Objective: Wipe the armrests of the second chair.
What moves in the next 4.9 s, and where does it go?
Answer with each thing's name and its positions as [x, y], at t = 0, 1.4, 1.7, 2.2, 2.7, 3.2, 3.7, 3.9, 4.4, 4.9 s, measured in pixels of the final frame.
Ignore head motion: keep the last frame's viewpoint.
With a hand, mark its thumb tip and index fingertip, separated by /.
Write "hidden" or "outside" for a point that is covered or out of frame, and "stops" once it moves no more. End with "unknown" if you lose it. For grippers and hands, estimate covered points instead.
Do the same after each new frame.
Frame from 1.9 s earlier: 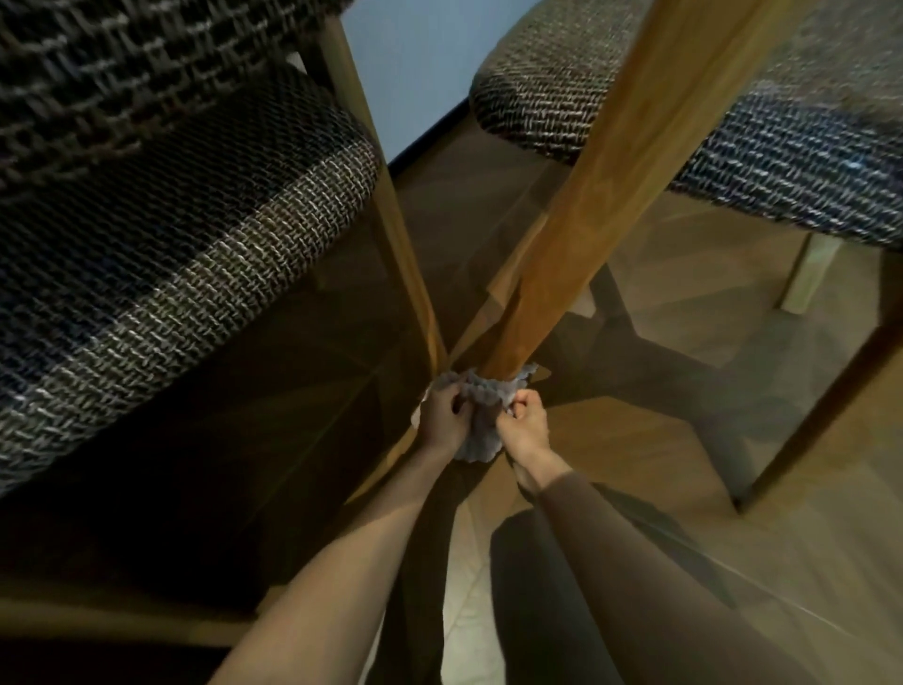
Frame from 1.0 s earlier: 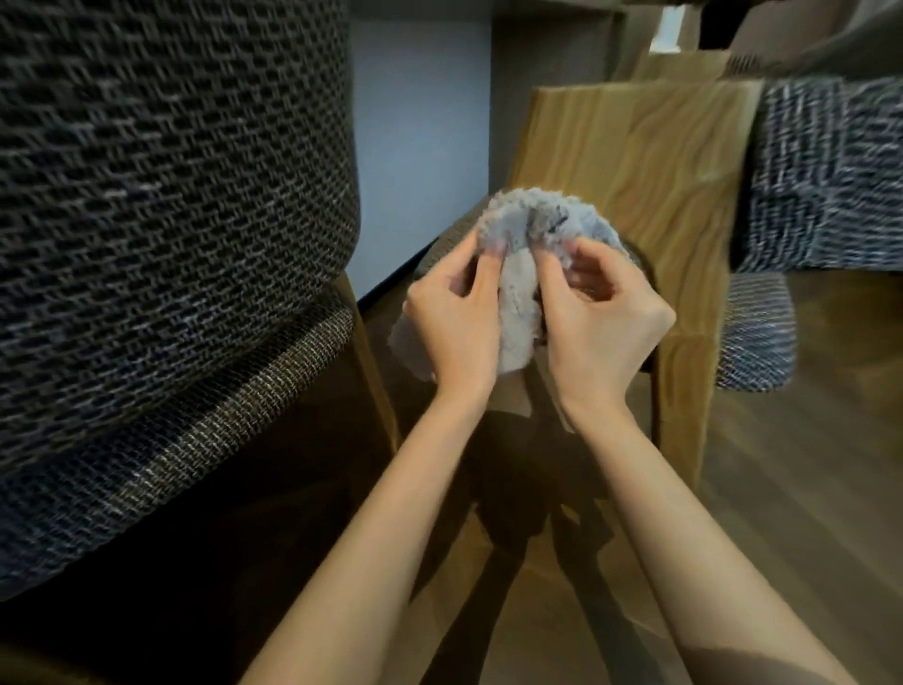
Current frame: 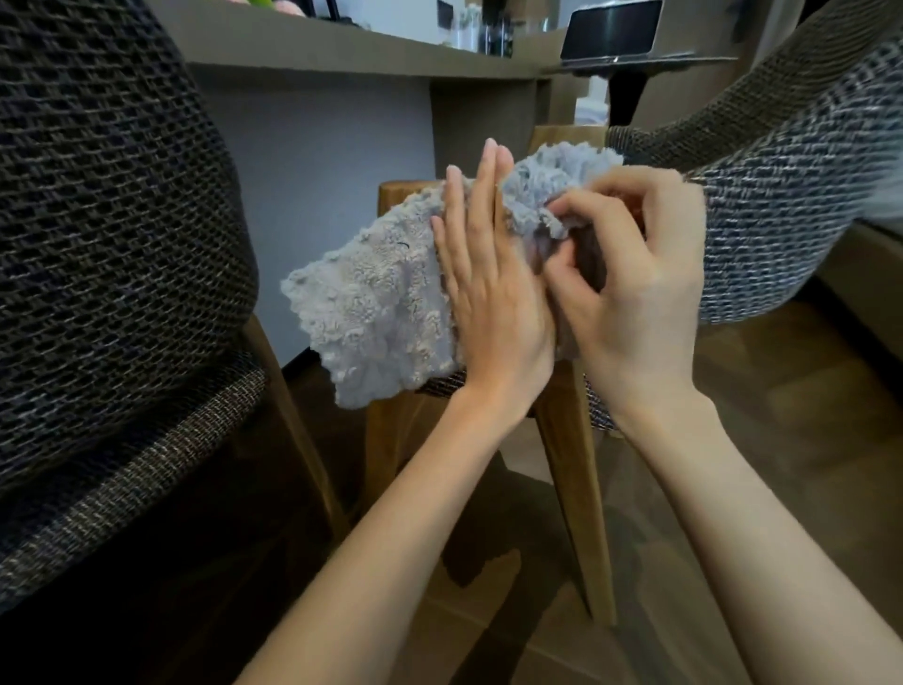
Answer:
grey cleaning cloth: [430, 275] [638, 145] hidden outside outside [641, 27] [552, 137] [562, 137] [644, 125] [734, 95]
left hand: [556, 223]/[498, 159] [808, 60]/[754, 91] outside outside outside [618, 26]/[603, 39] [539, 127]/[517, 140] [545, 134]/[532, 147] [630, 126]/[622, 127] [721, 85]/[712, 97]
right hand: [581, 229]/[577, 198] [826, 52]/[775, 101] outside outside outside [654, 18]/[648, 23] [540, 128]/[523, 144] [551, 123]/[541, 143] [628, 125]/[623, 125] [711, 98]/[703, 110]

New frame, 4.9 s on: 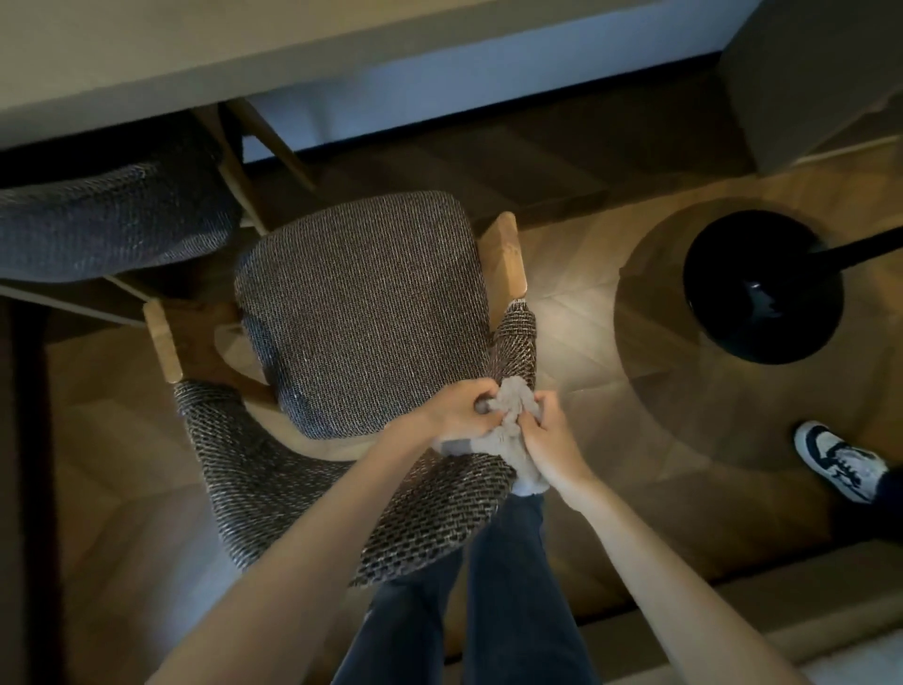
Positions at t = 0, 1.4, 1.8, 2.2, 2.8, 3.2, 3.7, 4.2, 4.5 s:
grey cleaning cloth: [509, 431] [518, 235] [514, 332] [509, 437] [344, 561] [372, 592] [293, 591] [178, 521] [132, 447]
left hand: [494, 417]/[495, 411] [500, 240]/[495, 229] [512, 332]/[507, 319] [501, 423]/[493, 419] [316, 564]/[325, 516] [360, 622]/[346, 586] [301, 636]/[281, 633] [156, 535]/[159, 522] [93, 449]/[104, 437]
right hand: [520, 409]/[519, 404] [532, 216]/[534, 207] [525, 320]/[524, 311] [517, 413]/[515, 417] [360, 574]/[381, 561] [417, 581]/[410, 559] [341, 597]/[321, 577] [200, 505]/[197, 490] [148, 432]/[151, 414]

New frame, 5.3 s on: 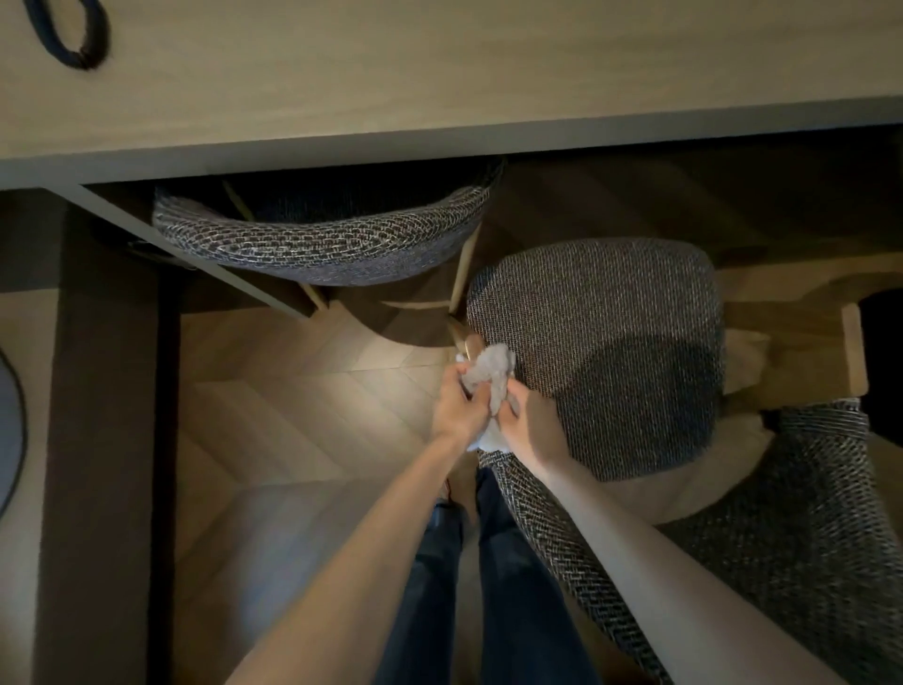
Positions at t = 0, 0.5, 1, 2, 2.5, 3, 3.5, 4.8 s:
grey cleaning cloth: [492, 388] [504, 484] [655, 674] outside outside outside [790, 301] [651, 329]
left hand: [485, 380]/[476, 372] [507, 506]/[501, 490] [637, 667]/[614, 641] outside outside outside [826, 375]/[838, 344] [755, 418]/[730, 396]
right hand: [500, 401]/[489, 394] [545, 510]/[527, 509] [702, 660]/[646, 633] outside outside outside [804, 304]/[781, 287] [659, 308]/[654, 315]

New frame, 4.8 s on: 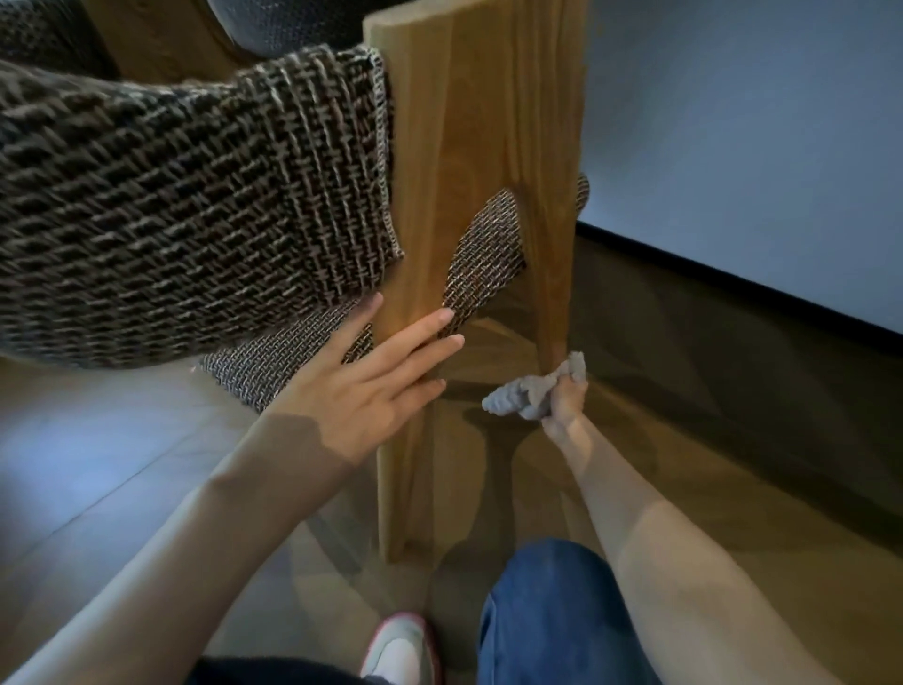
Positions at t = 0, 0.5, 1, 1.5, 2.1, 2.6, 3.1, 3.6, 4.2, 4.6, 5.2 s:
grey cleaning cloth: [536, 391] [529, 245] [458, 323] [423, 472] [408, 473] [405, 536] [419, 346] [458, 416] [507, 396] [696, 362] hidden
left hand: [402, 385]/[434, 365] [405, 402]/[394, 389] [376, 366]/[374, 343] [386, 382]/[383, 374] [388, 387]/[382, 366] [387, 380]/[383, 363] [352, 343]/[376, 338] [374, 368]/[390, 341] [385, 398]/[377, 366] [281, 480]/[325, 437] unknown
right hand: [565, 365]/[551, 369] [522, 239]/[544, 206] [434, 383]/[422, 346] [405, 503]/[396, 486] [386, 499]/[380, 474] [384, 549]/[384, 530] [390, 355]/[398, 313] [441, 413]/[441, 380] [485, 386]/[475, 366] [596, 263]/[546, 248] unknown

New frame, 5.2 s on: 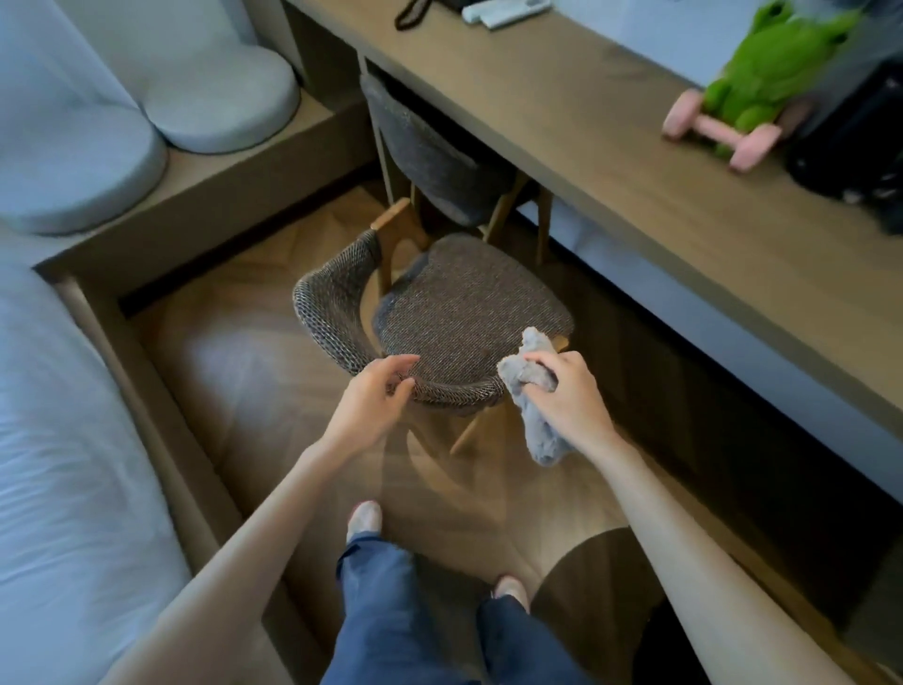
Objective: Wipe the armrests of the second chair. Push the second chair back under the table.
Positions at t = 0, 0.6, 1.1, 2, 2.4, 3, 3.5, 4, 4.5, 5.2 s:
grey cleaning cloth: [533, 393] [380, 327] [354, 330] [367, 374] [354, 423] [482, 377] [598, 297] [606, 253] [524, 160] [209, 84]
woven chair with wooden armrests: [444, 318] [444, 318] [452, 328] [453, 346] [453, 384] [525, 355] [571, 322] [550, 295] [592, 301] [592, 301]
left hand: [410, 380]/[418, 357] [302, 302]/[320, 280] [319, 324]/[345, 300] [313, 332]/[345, 330] [289, 388]/[326, 378] [410, 338]/[443, 329] [517, 281]/[544, 268] [531, 216]/[561, 215] [487, 158]/[500, 125] [184, 65]/[179, 56]
right hand: [525, 383]/[518, 357] [378, 313]/[393, 293] [334, 322]/[344, 309] [328, 369]/[341, 369] [304, 419]/[328, 405] [433, 383]/[447, 352] [551, 296]/[560, 274] [558, 245]/[571, 225] [511, 167]/[545, 128] [219, 96]/[229, 81]

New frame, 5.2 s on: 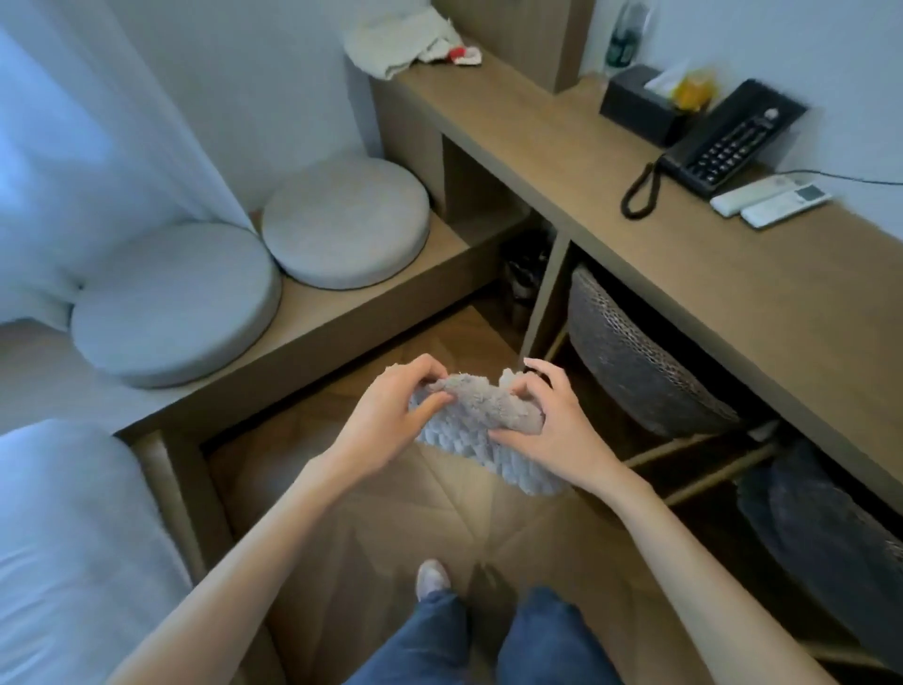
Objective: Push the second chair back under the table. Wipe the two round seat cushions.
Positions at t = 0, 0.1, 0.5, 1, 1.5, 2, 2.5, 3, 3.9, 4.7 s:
grey cleaning cloth: [484, 424] [439, 408] [344, 309] [327, 198] [335, 178] [350, 192] [362, 218] [326, 156] [303, 169] [397, 182]
left hand: [452, 397]/[450, 390] [413, 375]/[410, 366] [329, 276]/[334, 274] [281, 208]/[286, 211] [309, 187]/[309, 183] [322, 234]/[324, 237] [326, 220]/[323, 214] [334, 202]/[309, 193] stops
right hand: [488, 432]/[503, 405] [439, 422]/[463, 395] [352, 323]/[373, 312] [341, 187]/[342, 181] [351, 167]/[358, 166] [352, 196]/[351, 198] [369, 228]/[362, 215] [333, 162]/[322, 148] [309, 172]/[293, 171] [399, 195]/[391, 179]

